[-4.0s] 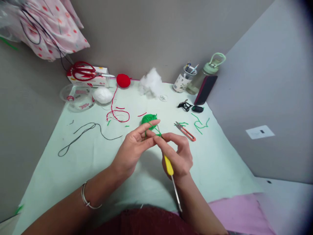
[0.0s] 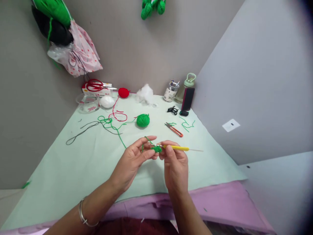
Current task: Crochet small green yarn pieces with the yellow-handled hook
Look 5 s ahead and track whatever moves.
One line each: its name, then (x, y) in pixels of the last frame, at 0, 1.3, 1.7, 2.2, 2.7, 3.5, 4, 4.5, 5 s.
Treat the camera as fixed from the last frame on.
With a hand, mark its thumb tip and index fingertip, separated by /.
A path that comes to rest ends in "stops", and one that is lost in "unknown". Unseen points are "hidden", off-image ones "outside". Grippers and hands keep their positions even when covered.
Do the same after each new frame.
yellow-handled crochet hook: (177, 148) (192, 163) (197, 177) (198, 165) (201, 172) (190, 167) (195, 169) (197, 172) (192, 172)
small green crochet piece with working yarn: (157, 149) (157, 161) (161, 160) (164, 162) (162, 161) (166, 165) (164, 171) (161, 171) (156, 172)
left hand: (158, 148)/(157, 138) (155, 156)/(156, 149) (161, 158)/(160, 148) (167, 159)/(165, 146) (168, 160)/(166, 151) (168, 164)/(163, 148) (166, 167)/(166, 165) (163, 166)/(162, 164) (158, 164)/(156, 168)
right hand: (166, 145)/(162, 144) (176, 160)/(168, 159) (176, 167)/(170, 163) (182, 160)/(175, 159) (181, 164)/(176, 161) (176, 163)/(170, 161) (180, 163)/(175, 162) (182, 167)/(176, 166) (178, 167)/(172, 167)

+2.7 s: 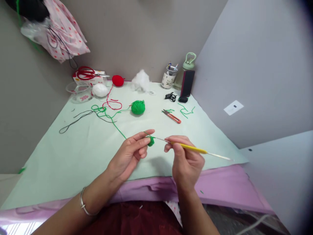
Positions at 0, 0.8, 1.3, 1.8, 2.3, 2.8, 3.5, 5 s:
yellow-handled crochet hook: (192, 148) (180, 144) (185, 147) (186, 149) (181, 148) (178, 152) (179, 149) (168, 157)
small green crochet piece with working yarn: (151, 141) (155, 145) (151, 150) (148, 150) (142, 151) (138, 149) (143, 149) (143, 148)
left hand: (156, 139)/(156, 132) (156, 143)/(153, 129) (153, 146)/(154, 145) (150, 145)/(150, 144) (144, 143)/(143, 148) (140, 140)/(140, 144) (145, 141)/(144, 144) (146, 145)/(146, 142)
right hand: (171, 142)/(165, 139) (165, 142)/(158, 141) (170, 142)/(164, 141) (171, 145)/(164, 145) (167, 145)/(159, 144) (162, 146)/(154, 144) (165, 146)/(158, 144) (153, 148)/(145, 143)

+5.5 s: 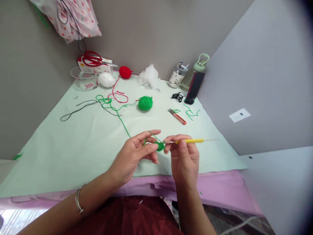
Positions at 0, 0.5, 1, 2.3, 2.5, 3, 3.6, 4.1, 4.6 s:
yellow-handled crochet hook: (189, 141) (175, 174) (184, 152) (185, 141) (182, 139) (184, 139) (190, 163) (185, 148) (187, 147)
small green crochet piece with working yarn: (160, 146) (157, 144) (158, 145) (157, 149) (157, 151) (159, 147) (156, 144) (156, 146) (153, 144)
left hand: (162, 143)/(162, 132) (162, 143)/(157, 126) (162, 143)/(158, 126) (159, 147)/(161, 131) (161, 149)/(163, 133) (159, 141)/(159, 131) (157, 142)/(156, 129) (156, 141)/(158, 130) (156, 140)/(157, 131)
right hand: (181, 138)/(174, 141) (163, 153)/(154, 148) (165, 145)/(159, 142) (178, 138)/(171, 141) (175, 138)/(168, 143) (177, 138)/(170, 141) (169, 152)/(160, 150) (170, 143)/(164, 142) (171, 142)/(165, 141)

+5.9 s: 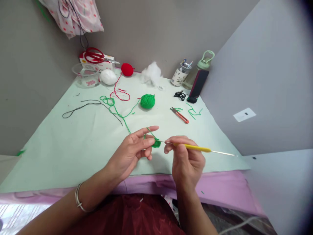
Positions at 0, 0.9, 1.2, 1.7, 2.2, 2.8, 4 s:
yellow-handled crochet hook: (195, 148) (188, 143) (194, 145) (197, 151) (191, 154) (188, 140) (194, 146)
left hand: (158, 138)/(159, 128) (160, 140)/(161, 134) (159, 138)/(161, 133) (159, 138)/(161, 130) (158, 138)/(160, 132) (161, 140)/(163, 136) (159, 141)/(158, 129)
right hand: (177, 143)/(169, 141) (176, 140)/(169, 140) (181, 143)/(172, 141) (177, 145)/(170, 142) (172, 146)/(167, 141) (180, 139)/(174, 140) (182, 142)/(174, 143)

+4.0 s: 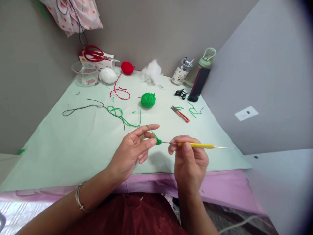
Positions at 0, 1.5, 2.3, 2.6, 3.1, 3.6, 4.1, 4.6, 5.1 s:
yellow-handled crochet hook: (196, 145) (199, 152) (194, 144) (172, 166) (190, 140) (196, 155) (192, 144) (194, 143) (193, 141)
right hand: (183, 141)/(176, 142) (181, 146)/(172, 142) (180, 141)/(173, 140) (164, 148)/(159, 142) (178, 138)/(171, 137) (176, 148)/(169, 142) (180, 140)/(171, 139) (179, 140)/(172, 139) (182, 139)/(173, 140)

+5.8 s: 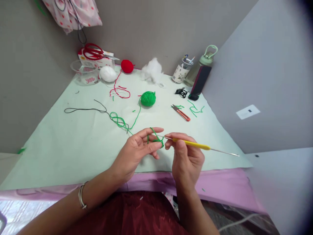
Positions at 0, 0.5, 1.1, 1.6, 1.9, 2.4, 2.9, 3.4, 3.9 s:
yellow-handled crochet hook: (194, 144) (199, 146) (203, 156) (200, 153) (193, 153) (190, 137) (200, 149) (201, 155) (186, 167)
left hand: (164, 142)/(164, 130) (158, 138)/(160, 136) (158, 137)/(158, 137) (159, 139)/(159, 138) (164, 142)/(161, 130) (160, 138)/(157, 127) (159, 138)/(158, 128) (161, 140)/(158, 126) (161, 143)/(154, 125)
right hand: (178, 139)/(170, 137) (184, 142)/(176, 140) (185, 147)/(176, 143) (182, 145)/(174, 141) (171, 146)/(168, 144) (180, 135)/(174, 137) (180, 143)/(173, 141) (178, 146)/(171, 145) (163, 151)/(160, 144)

